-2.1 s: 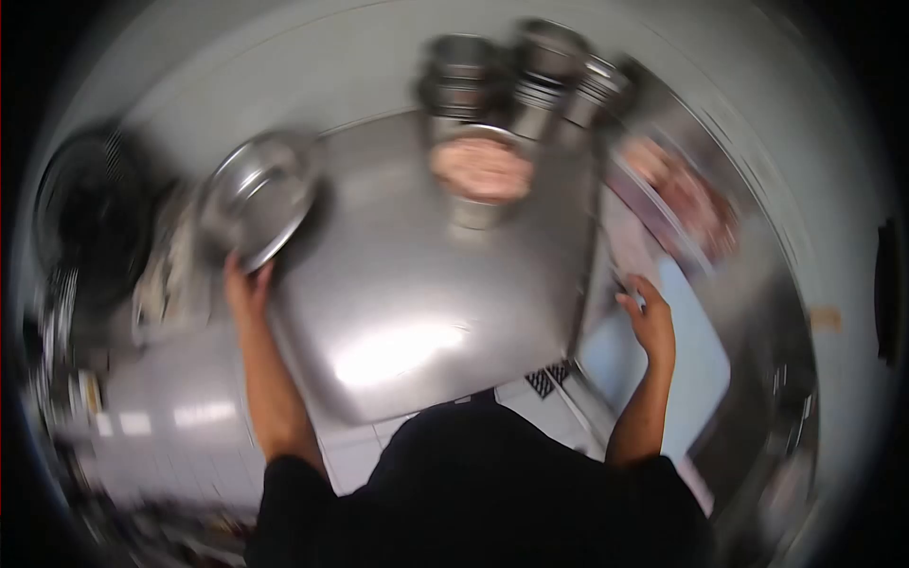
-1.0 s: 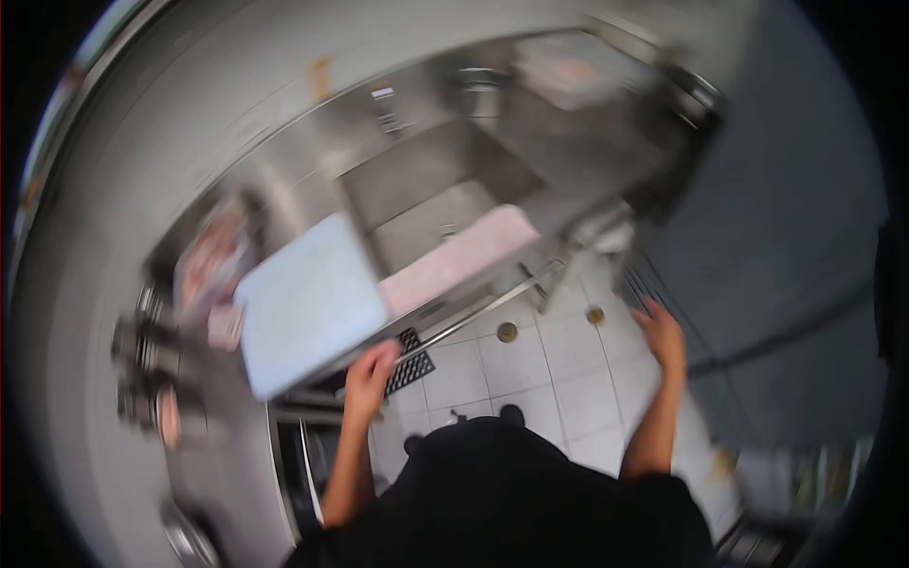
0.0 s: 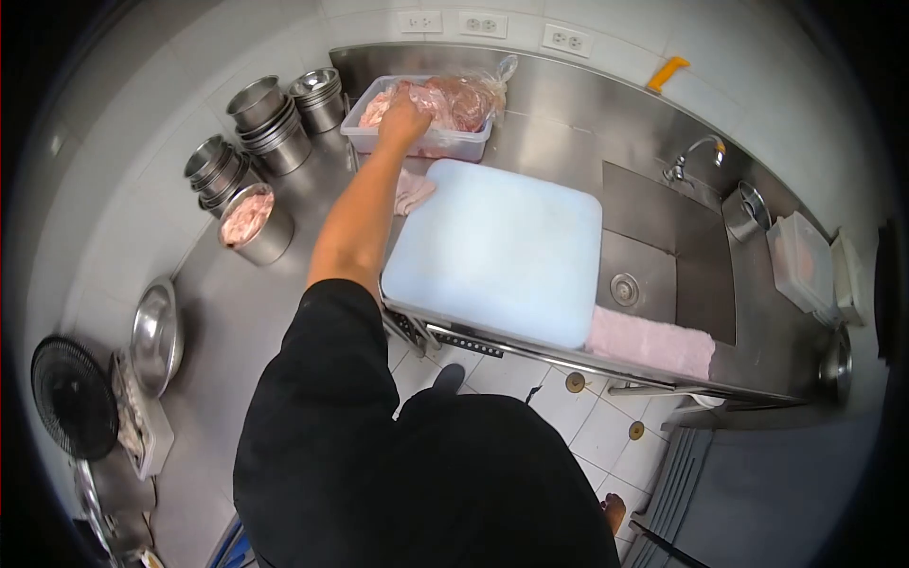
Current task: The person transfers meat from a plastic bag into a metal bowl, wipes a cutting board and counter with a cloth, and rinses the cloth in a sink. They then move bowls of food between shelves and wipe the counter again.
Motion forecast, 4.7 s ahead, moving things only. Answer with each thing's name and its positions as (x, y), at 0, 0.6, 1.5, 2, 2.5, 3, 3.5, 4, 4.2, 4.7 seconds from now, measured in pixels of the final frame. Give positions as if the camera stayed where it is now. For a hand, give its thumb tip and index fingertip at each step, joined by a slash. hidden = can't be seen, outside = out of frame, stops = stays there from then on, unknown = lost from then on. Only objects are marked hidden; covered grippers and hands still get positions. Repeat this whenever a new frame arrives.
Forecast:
smooth steel mixing bowl: hidden hidden hidden (845, 377) (845, 377) (845, 377) (841, 378) (843, 376) (848, 372) (870, 329)
perforated steel colander: hidden hidden hidden hidden hidden (849, 377) (840, 379) (842, 378) (846, 374) (871, 332)
left hand: (431, 115)/(405, 91) (427, 114)/(407, 95) (392, 115)/(393, 108) (682, 163)/(660, 158) (809, 385)/(806, 374) (849, 371)/(850, 359) (843, 352)/(843, 343) (850, 346)/(847, 341) (855, 345)/(855, 337) (874, 303)/(878, 295)
right hand: (605, 493)/(607, 490) (529, 472)/(535, 464) (541, 472)/(547, 477) (605, 531)/(607, 532) unknown

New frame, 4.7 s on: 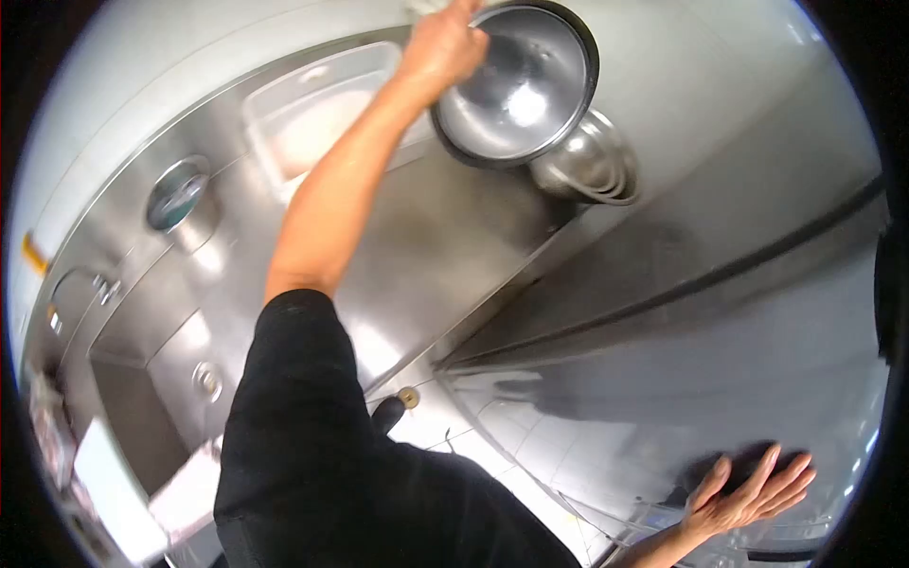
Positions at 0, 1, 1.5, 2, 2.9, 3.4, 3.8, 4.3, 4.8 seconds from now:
smooth steel mixing bowl: (514, 82) (186, 547) (136, 559) hidden hidden hidden hidden hidden hidden
perforated steel colander: (517, 88) (185, 555) (116, 545) (103, 522) (102, 507) stops
clear plastic bag with printed label: (50, 419) (50, 419) (50, 419) (50, 419) (54, 419) (48, 423) hidden (107, 487) (98, 480)
left hand: (469, 30)/(470, 7) (175, 556)/(155, 544) outside/(124, 565) unknown
right hand: (729, 457)/(780, 439) (201, 567)/(192, 535) (119, 551)/(101, 534) (87, 494)/(74, 470) (119, 521)/(120, 498) unknown

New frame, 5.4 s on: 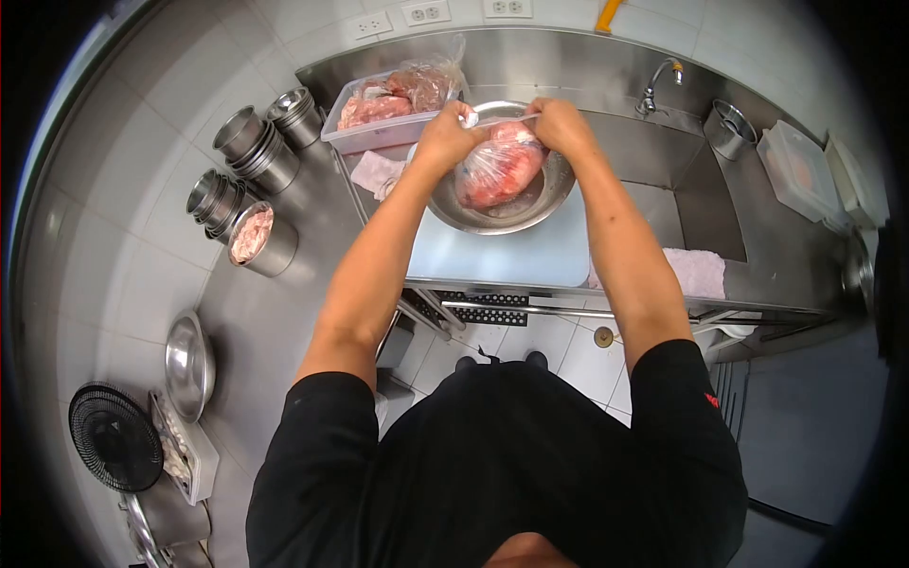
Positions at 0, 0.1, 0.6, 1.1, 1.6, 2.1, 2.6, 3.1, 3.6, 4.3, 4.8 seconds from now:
clear plastic bag with printed label: (498, 162) (490, 156) (482, 125) (489, 128) (480, 147) (460, 150) (468, 164) (391, 200) (359, 430) hidden hidden
clear knotted plastic bag: hidden hidden hidden (515, 160) (512, 165) (500, 166) (493, 182) (467, 182) (457, 179) (469, 165) (484, 166)
pile of raw pink meat: (501, 168) (490, 163) (505, 142) (511, 148) (503, 158) (497, 163) (492, 178) (472, 182) (461, 180) (475, 165) (487, 170)
left hand: (480, 129)/(470, 116) (463, 123)/(455, 107) (450, 100)/(455, 93) (477, 117)/(476, 112) (469, 145)/(459, 149) (458, 156)/(446, 129) (468, 165)/(460, 144) (372, 208)/(378, 196) (345, 432)/(348, 426) (374, 412)/(368, 416) (486, 241)/(483, 223)
right hand: (528, 125)/(530, 121) (540, 141)/(541, 140) (546, 146)/(547, 148) (519, 102)/(513, 104) (489, 104)/(482, 104) (468, 121)/(454, 118) (488, 171)/(461, 133) (496, 182)/(465, 159) (488, 197)/(449, 168) (490, 156)/(474, 140) (487, 154)/(471, 146)

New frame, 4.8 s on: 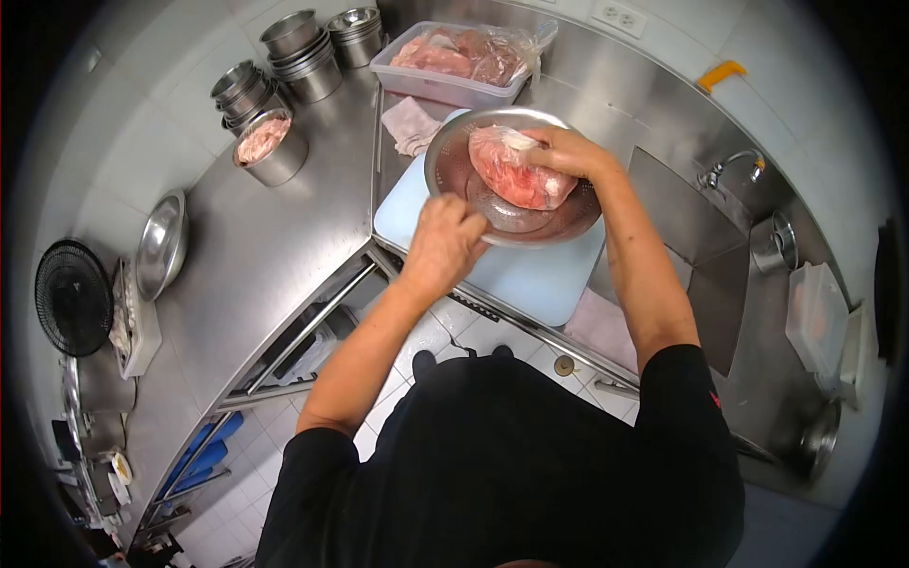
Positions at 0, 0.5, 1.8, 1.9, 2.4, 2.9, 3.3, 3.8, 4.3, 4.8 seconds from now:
clear knotted plastic bag: (520, 165) (526, 157) (525, 147) (522, 146) (526, 125) (520, 123) (513, 124) (515, 134) (517, 127) (525, 120)
pile of raw pink meat: (521, 170) (529, 170) (523, 163) (521, 160) (531, 143) (537, 156) (529, 158) (537, 167) (531, 166) (529, 160)
left hand: (483, 245)/(488, 226) (522, 162)/(491, 128) (515, 116)/(502, 107) (509, 110)/(495, 107) (505, 94)/(499, 88) (509, 93)/(514, 92) (494, 118)/(505, 115) (508, 126)/(498, 131) (505, 124)/(505, 122) (508, 114)/(523, 123)
right hand: (529, 155)/(516, 138) (527, 100)/(527, 97) (572, 145)/(571, 134) (573, 149)/(571, 131) (588, 153)/(582, 122) (557, 157)/(553, 146) (554, 150)/(546, 125) (546, 142)/(555, 137) (547, 139)/(549, 133) (550, 122)/(545, 112)

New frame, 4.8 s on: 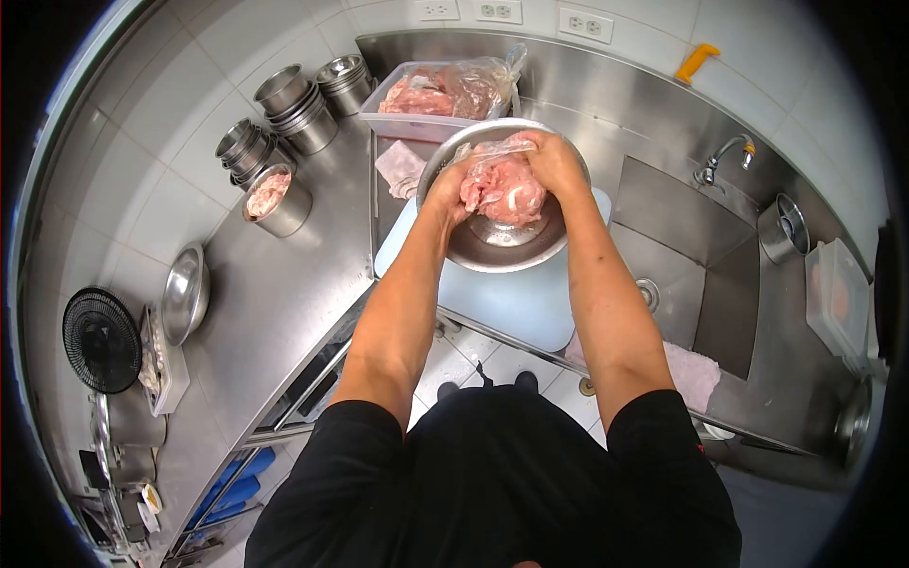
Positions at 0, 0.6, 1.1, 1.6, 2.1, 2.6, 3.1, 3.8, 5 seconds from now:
clear knotted plastic bag: (496, 152) (486, 152) (491, 140) (487, 135) (501, 130) (479, 122) (482, 110) (474, 108) (450, 139)
left hand: (479, 149)/(496, 155) (473, 150)/(485, 156) (482, 136)/(494, 135) (480, 123)/(482, 117) (498, 120)/(490, 120) (475, 106)/(485, 109) (474, 119)/(472, 112) (472, 115)/(470, 112) (462, 128)/(467, 124)
right hand: (520, 150)/(516, 140) (505, 166)/(520, 163) (509, 136)/(506, 131) (514, 141)/(512, 138) (520, 114)/(515, 106) (491, 134)/(495, 140) (500, 98)/(494, 99) (494, 105)/(489, 110) (475, 163)/(466, 141)

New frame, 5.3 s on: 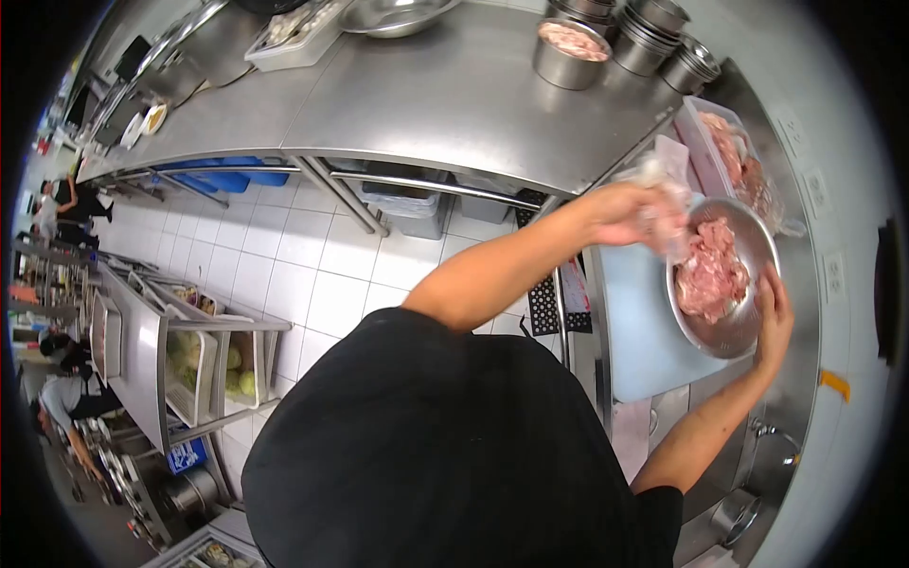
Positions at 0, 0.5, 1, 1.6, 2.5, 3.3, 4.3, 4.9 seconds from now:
clear knotted plastic bag: (662, 210) (383, 181) hidden hidden hidden hidden hidden hidden
plastic bag of long meat cuts: (727, 148) (727, 148) (727, 148) (727, 148) (727, 148) (730, 161) (790, 267) (742, 283)
left hand: (667, 207)/(680, 199) (379, 174)/(386, 174) (423, 202)/(428, 211) (736, 136)/(735, 137) (742, 227)/(753, 231) (727, 152)/(733, 146) (792, 237)/(802, 239) (748, 249)/(756, 250)
right hand: (767, 283)/(769, 269) (757, 289)/(761, 282) (705, 288)/(746, 280) (710, 276)/(747, 277) (740, 288)/(769, 272) (720, 298)/(750, 282) (780, 293)/(803, 300) (723, 302)/(760, 295)

